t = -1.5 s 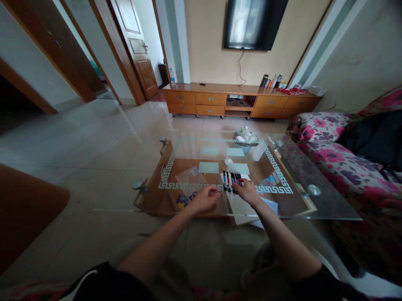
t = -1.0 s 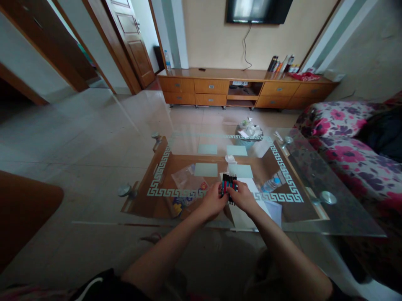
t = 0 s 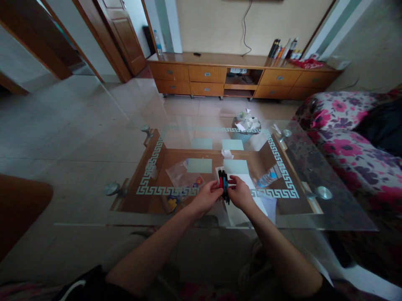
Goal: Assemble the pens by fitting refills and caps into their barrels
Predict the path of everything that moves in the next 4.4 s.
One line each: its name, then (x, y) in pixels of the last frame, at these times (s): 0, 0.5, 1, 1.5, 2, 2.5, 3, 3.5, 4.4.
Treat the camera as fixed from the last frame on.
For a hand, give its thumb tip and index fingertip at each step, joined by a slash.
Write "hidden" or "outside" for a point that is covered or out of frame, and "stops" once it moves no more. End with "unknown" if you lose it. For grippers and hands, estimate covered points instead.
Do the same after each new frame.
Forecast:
bunch of coloured pens: (224, 185) (215, 186) (186, 180) (161, 175) (160, 176) (153, 186) stops
red pen barrel: hidden hidden hidden hidden hidden (179, 178) (204, 199) (208, 190) (209, 190)
black pen cap section: hidden hidden hidden hidden hidden (185, 167) (216, 192) (227, 190) (227, 191)
left hand: (225, 189)/(225, 182) (218, 185)/(217, 181) unknown
right hand: (228, 189)/(228, 177) (215, 190)/(213, 183) (209, 199)/(205, 186) (225, 201)/(220, 194) (226, 204)/(222, 198) (224, 194)/(222, 189) (220, 194)/(218, 188) (229, 196)/(230, 190) (228, 186)/(229, 197)

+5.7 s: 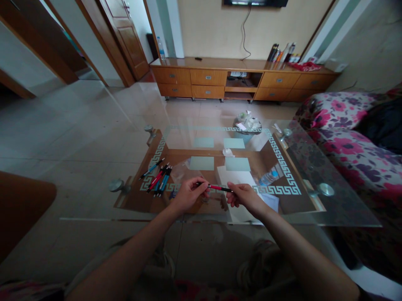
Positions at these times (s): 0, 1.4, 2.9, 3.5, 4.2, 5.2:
red pen barrel: (209, 186) (211, 194) (205, 191) (202, 190) (204, 193) (200, 183)
black pen cap section: (226, 190) (221, 196) (222, 185) (229, 181) (232, 187) (239, 184)
thin white pen refill: hidden hidden (212, 188) (211, 186) (215, 190) (219, 183)
left hand: (209, 184)/(209, 186) (213, 198)/(211, 198) (207, 191)/(204, 193) (206, 190)/(204, 193) (209, 193)/(206, 197) (198, 186)/(204, 181)
right hand: (228, 182)/(227, 197) (224, 190)/(226, 206) (229, 185)/(228, 182) (236, 180)/(236, 177) (221, 190)/(221, 189) (230, 183)/(229, 186)

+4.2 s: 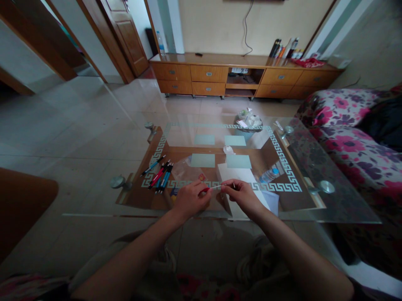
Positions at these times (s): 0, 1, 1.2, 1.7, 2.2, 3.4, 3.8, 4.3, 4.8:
red pen barrel: (205, 190) (201, 180) stops
thin white pen refill: (216, 187) (220, 181) (218, 182) (217, 183) (217, 183) (212, 193) stops
left hand: (210, 190)/(207, 194) (199, 183)/(205, 178) (199, 182)/(204, 176) (197, 184)/(201, 183) (193, 181)/(200, 177) (203, 192)/(203, 193) (204, 194)/(204, 194) stops
right hand: (223, 187)/(222, 186) (231, 180)/(230, 183) (229, 182)/(228, 184) (228, 183)/(227, 185) (229, 183)/(227, 184) (231, 185)/(229, 185) (229, 187)/(226, 185) (230, 186)/(227, 182) (237, 185)/(229, 176)

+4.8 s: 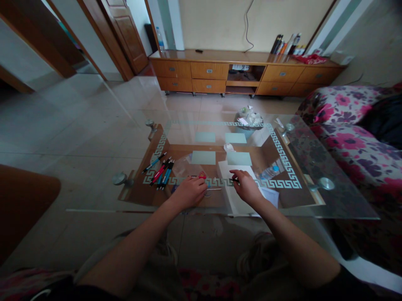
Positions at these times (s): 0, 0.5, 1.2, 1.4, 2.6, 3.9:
red pen barrel: (202, 176) (202, 176) (202, 176) (202, 176) (191, 163) (198, 170)
left hand: (205, 191)/(205, 191) (199, 178)/(197, 179) (187, 180)/(193, 172) (193, 180)/(198, 176) (197, 168)/(197, 168) (202, 172)/(197, 163)
right hand: (237, 182)/(230, 173) (245, 174)/(241, 170) (245, 178)/(240, 174) (244, 178)/(240, 174) (240, 180)/(237, 178) (223, 193)/(222, 193)

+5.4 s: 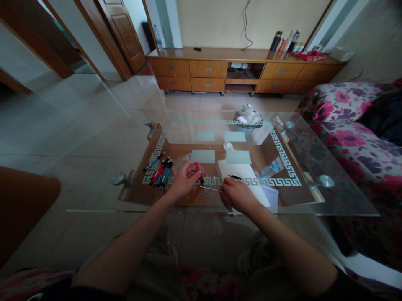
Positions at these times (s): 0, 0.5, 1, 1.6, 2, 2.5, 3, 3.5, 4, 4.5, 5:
red pen barrel: (199, 170) (202, 171) (201, 172) (202, 172) (208, 179) (211, 182) (209, 180) (201, 171) stops
left hand: (203, 172)/(200, 165) (205, 174)/(203, 167) (205, 174)/(203, 166) (206, 175)/(204, 167) (212, 185)/(214, 176) (213, 188)/(216, 181) (212, 185)/(214, 179) (203, 173)/(198, 165) stops
right hand: (223, 192)/(224, 192) (219, 186)/(213, 181) (220, 187)/(215, 183) (220, 186)/(215, 184) (219, 176)/(218, 172) (218, 178)/(218, 173) (225, 172)/(220, 171) (223, 191)/(222, 190) (221, 191)/(222, 191) (222, 189)/(223, 190) (225, 187)/(226, 189)

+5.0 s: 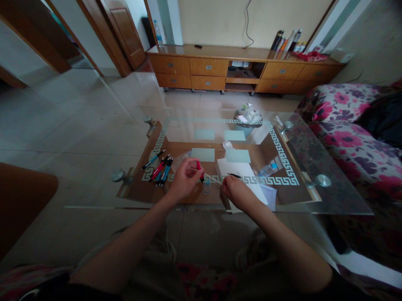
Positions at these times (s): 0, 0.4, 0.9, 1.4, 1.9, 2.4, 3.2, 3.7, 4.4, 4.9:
red pen barrel: (200, 169) (200, 172) (203, 172) (203, 175) (205, 179) (208, 181) (210, 183) (209, 186) stops
thin white pen refill: (214, 180) (219, 174) (228, 169) (224, 169) (221, 174) (218, 179) (219, 180) (217, 183) (220, 182) (220, 182)
left hand: (203, 171)/(200, 161) (204, 175)/(202, 167) (206, 176)/(207, 170) (206, 178)/(211, 173) (207, 182)/(213, 177) (210, 185)/(216, 180) (209, 186)/(217, 181) stops
right hand: (224, 185)/(225, 187) (230, 184)/(229, 185) (237, 175)/(235, 173) (238, 171)/(237, 169) (230, 176)/(229, 175) (225, 179)/(224, 179) (224, 179)/(223, 183) (222, 181)/(223, 188) (220, 183)/(220, 182) (220, 183)/(220, 182)

